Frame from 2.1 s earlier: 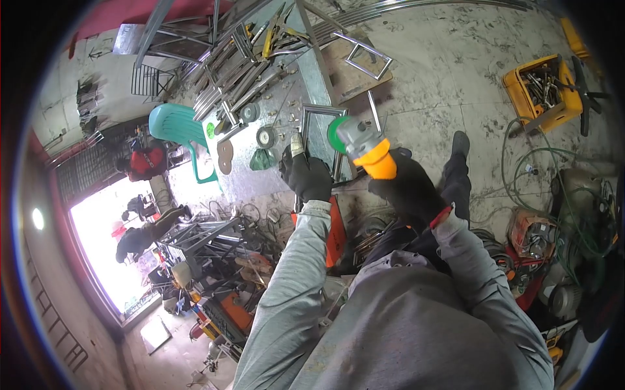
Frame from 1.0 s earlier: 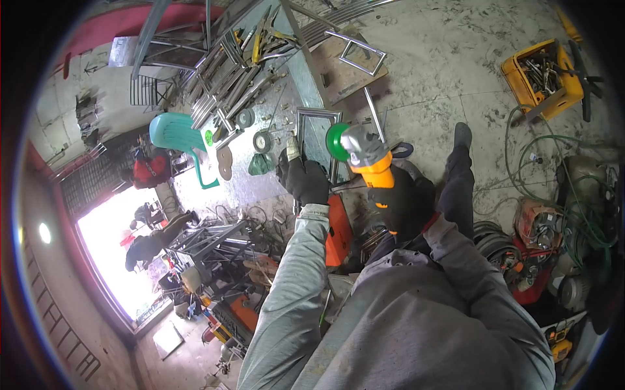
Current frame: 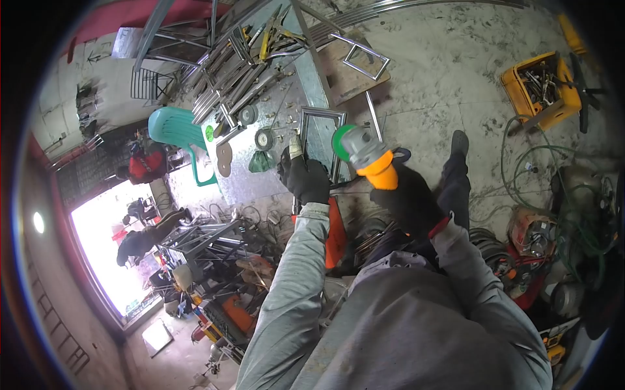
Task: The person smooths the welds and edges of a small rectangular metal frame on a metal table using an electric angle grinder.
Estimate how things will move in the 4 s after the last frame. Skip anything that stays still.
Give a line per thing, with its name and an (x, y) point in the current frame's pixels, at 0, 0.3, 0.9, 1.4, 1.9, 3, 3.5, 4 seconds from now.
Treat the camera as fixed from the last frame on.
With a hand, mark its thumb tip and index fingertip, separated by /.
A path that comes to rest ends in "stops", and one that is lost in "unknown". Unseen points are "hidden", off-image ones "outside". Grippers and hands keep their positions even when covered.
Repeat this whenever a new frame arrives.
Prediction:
yellow angle grinder with green disc: (378, 169) (370, 163) (371, 155) (390, 167) (362, 149) (406, 176) (439, 183) (462, 202)
rectangular steel tube frame with extended side: (321, 146) (321, 146) (321, 145) (323, 146) (322, 144) (323, 142) (300, 166) (303, 169)
left hand: (307, 160)/(294, 142) (309, 160)/(295, 142) (308, 160)/(293, 140) (308, 161)/(293, 141) (310, 160)/(297, 144) (308, 160)/(294, 142) (368, 219)/(369, 200) (335, 193)/(319, 179)
right hand: (375, 191)/(377, 174) (368, 189)/(377, 171) (368, 186)/(371, 164) (386, 188)/(388, 175) (365, 177)/(379, 158) (397, 199)/(398, 182) (429, 205)/(425, 175) (449, 221)/(442, 193)

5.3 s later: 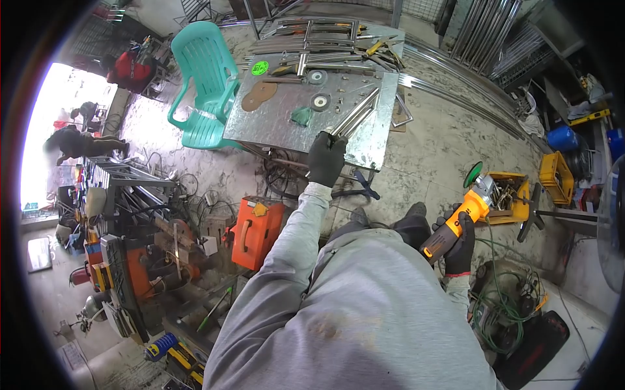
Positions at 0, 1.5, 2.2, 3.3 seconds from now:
yellow angle grinder with green disc: (470, 210) (476, 216) (469, 211) (481, 146)
rectangular steel tube frame with extended side: (352, 119) (368, 147) stops
green polishing compound lump: (302, 117) (302, 117) (304, 115) (430, 119)
left hand: (344, 139)/(335, 144) (357, 137)/(340, 125) (315, 121)/(294, 112) (430, 116)/(427, 111)
right hand: (464, 216)/(456, 207) (470, 221)/(462, 214) (462, 217)/(455, 211) (480, 155)/(467, 153)

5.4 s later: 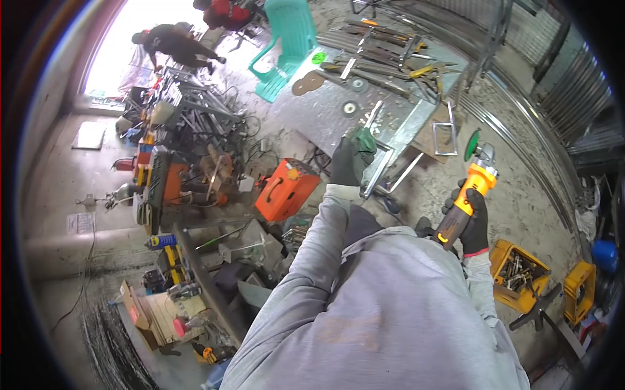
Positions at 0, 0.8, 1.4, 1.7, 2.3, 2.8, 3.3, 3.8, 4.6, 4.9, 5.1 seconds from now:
yellow angle grinder with green disc: (477, 182) (417, 225) (422, 235) (386, 218) (377, 195) (366, 195) (374, 185) (362, 197) (382, 198) (380, 193) (369, 207)
rectangular steel tube frame with extended side: (374, 167) (374, 167) (357, 173) stops
green polishing compound lump: (364, 141) (337, 109) stops
left hand: (356, 137)/(363, 130) (334, 108)/(329, 101) (351, 162)/(351, 144) (361, 148)/(367, 131) (358, 154)/(368, 136) stops
right hand: (470, 192)/(461, 184) (405, 230)/(407, 226) (407, 240)/(411, 236) (372, 229)/(384, 224) (359, 206)/(376, 202) (351, 204)/(369, 204) (363, 200)/(384, 198) (352, 213)/(372, 208) (367, 208)/(382, 203) (364, 205)/(377, 197) (357, 215)/(372, 206)

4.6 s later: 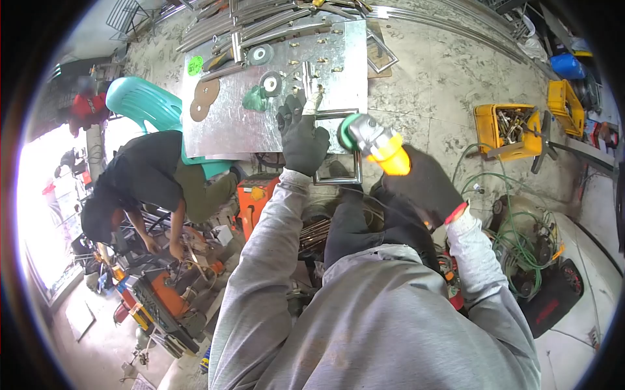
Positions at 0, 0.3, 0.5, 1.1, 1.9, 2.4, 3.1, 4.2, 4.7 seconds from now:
yellow angle grinder with green disc: (392, 157) (385, 153) (385, 176) (385, 167) (388, 189) (426, 190) (370, 165) (359, 176) (360, 159)
rectangular steel tube frame with extended side: (338, 146) (341, 146) (335, 143) (337, 145) (335, 146) (336, 146) (327, 151) (320, 148) (318, 149)
left hand: (317, 128)/(312, 97) (319, 128)/(312, 97) (318, 127)/(310, 98) (318, 128)/(316, 95) (318, 127)/(313, 94) (351, 179)/(339, 148) (334, 176)/(333, 155) (331, 173)/(327, 159) (325, 175)/(324, 162)
right hand: (387, 180)/(394, 161) (382, 179)/(384, 159) (381, 196)/(384, 172) (382, 194)/(386, 172) (380, 208)/(378, 188) (416, 210)/(415, 191) (361, 196)/(366, 174) (350, 209)/(354, 183) (352, 196)/(354, 170)

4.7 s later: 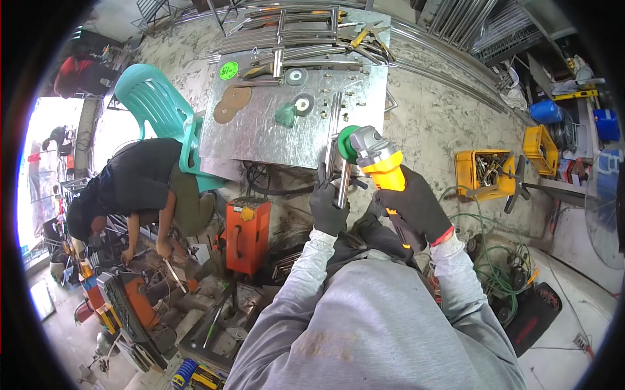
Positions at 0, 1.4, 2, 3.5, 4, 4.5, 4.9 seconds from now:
yellow angle grinder with green disc: (387, 173) (369, 187) (368, 180) (373, 191) (372, 184) (371, 175) (367, 176)
rectangular steel tube frame with extended side: (341, 167) (328, 168) (325, 167) (333, 168) (331, 170) (325, 166) (318, 167)
right hand: (379, 201)/(379, 182) (362, 208)/(358, 192) (362, 202)/(358, 189) (367, 210)/(365, 193) (365, 208)/(363, 189) (364, 199)/(360, 184) (365, 191)/(354, 186)

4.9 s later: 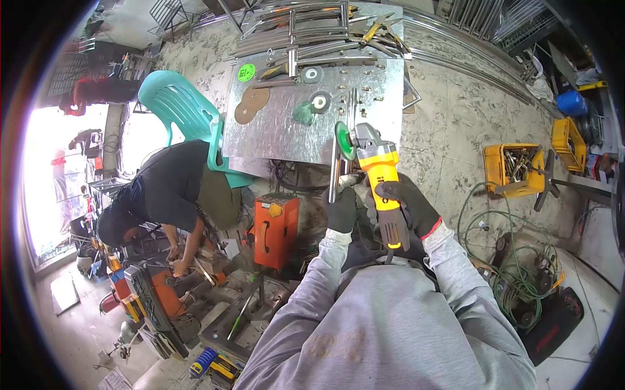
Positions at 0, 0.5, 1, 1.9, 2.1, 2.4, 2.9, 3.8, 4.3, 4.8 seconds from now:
yellow angle grinder with green disc: (382, 173) (382, 177) (383, 171) (389, 187) (392, 175) (394, 192) (400, 186) (380, 183) (383, 170) (381, 173)
rectangular steel tube frame with extended side: (338, 164) (337, 164) (338, 164) (348, 164) (352, 163) (356, 164) (358, 164) (340, 163) stops
right hand: (380, 188)/(370, 183) (384, 191)/(368, 190) (387, 186)/(370, 187) (382, 209)/(382, 190) (386, 203)/(385, 184) (389, 214)/(388, 194) (394, 210)/(394, 190) (377, 206)/(373, 189) (384, 187)/(371, 186) (392, 183)/(367, 187)

